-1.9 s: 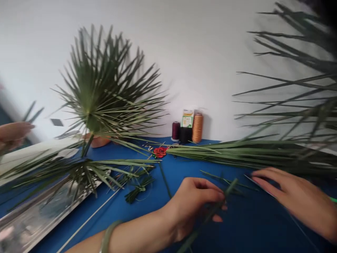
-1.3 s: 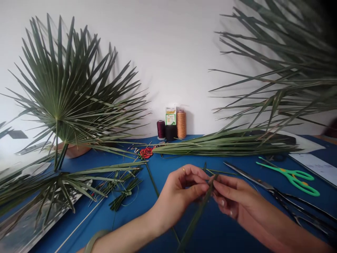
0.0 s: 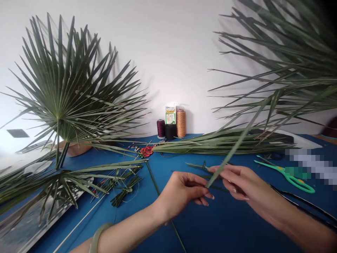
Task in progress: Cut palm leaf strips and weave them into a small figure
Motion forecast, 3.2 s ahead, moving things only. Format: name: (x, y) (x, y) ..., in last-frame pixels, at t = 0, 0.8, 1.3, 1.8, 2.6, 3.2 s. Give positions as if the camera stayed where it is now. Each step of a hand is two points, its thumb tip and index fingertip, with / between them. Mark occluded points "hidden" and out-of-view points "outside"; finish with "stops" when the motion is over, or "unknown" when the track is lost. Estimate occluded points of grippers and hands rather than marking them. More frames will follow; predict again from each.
long green palm leaf strip: (240, 142) (243, 148) (253, 148) (257, 155) (262, 163) (225, 134)
needle with thin thread: (207, 168) (211, 176) hidden hidden hidden hidden
left hand: (214, 189)/(211, 187) (212, 183)/(205, 186) (214, 201)/(210, 186) (214, 186)/(208, 187) (217, 200)/(214, 186) (202, 173)/(199, 178)
right hand: (217, 167)/(213, 175) (216, 175)/(227, 193) (220, 175)/(227, 190) (228, 171)/(226, 175) (229, 173)/(225, 178) (225, 182)/(218, 186)

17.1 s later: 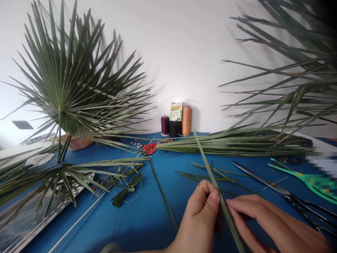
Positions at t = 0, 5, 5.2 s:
long green palm leaf strip: (218, 193) (227, 196) (225, 194)
left hand: (224, 187)/(217, 204) (234, 192)/(219, 198) (234, 193)/(220, 199)

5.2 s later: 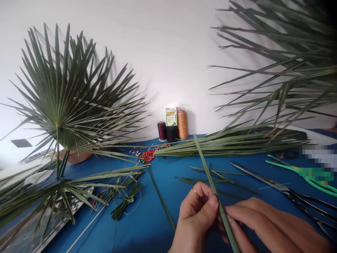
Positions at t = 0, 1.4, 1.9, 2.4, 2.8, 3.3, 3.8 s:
long green palm leaf strip: (216, 197) (220, 199) (221, 198) (220, 199) (217, 201) stops
left hand: (223, 196)/(213, 202) (228, 203)/(219, 212) (224, 199)/(221, 214) (222, 194)/(216, 201) (218, 191)/(212, 201) (218, 194)/(212, 203) (218, 197)/(216, 205)

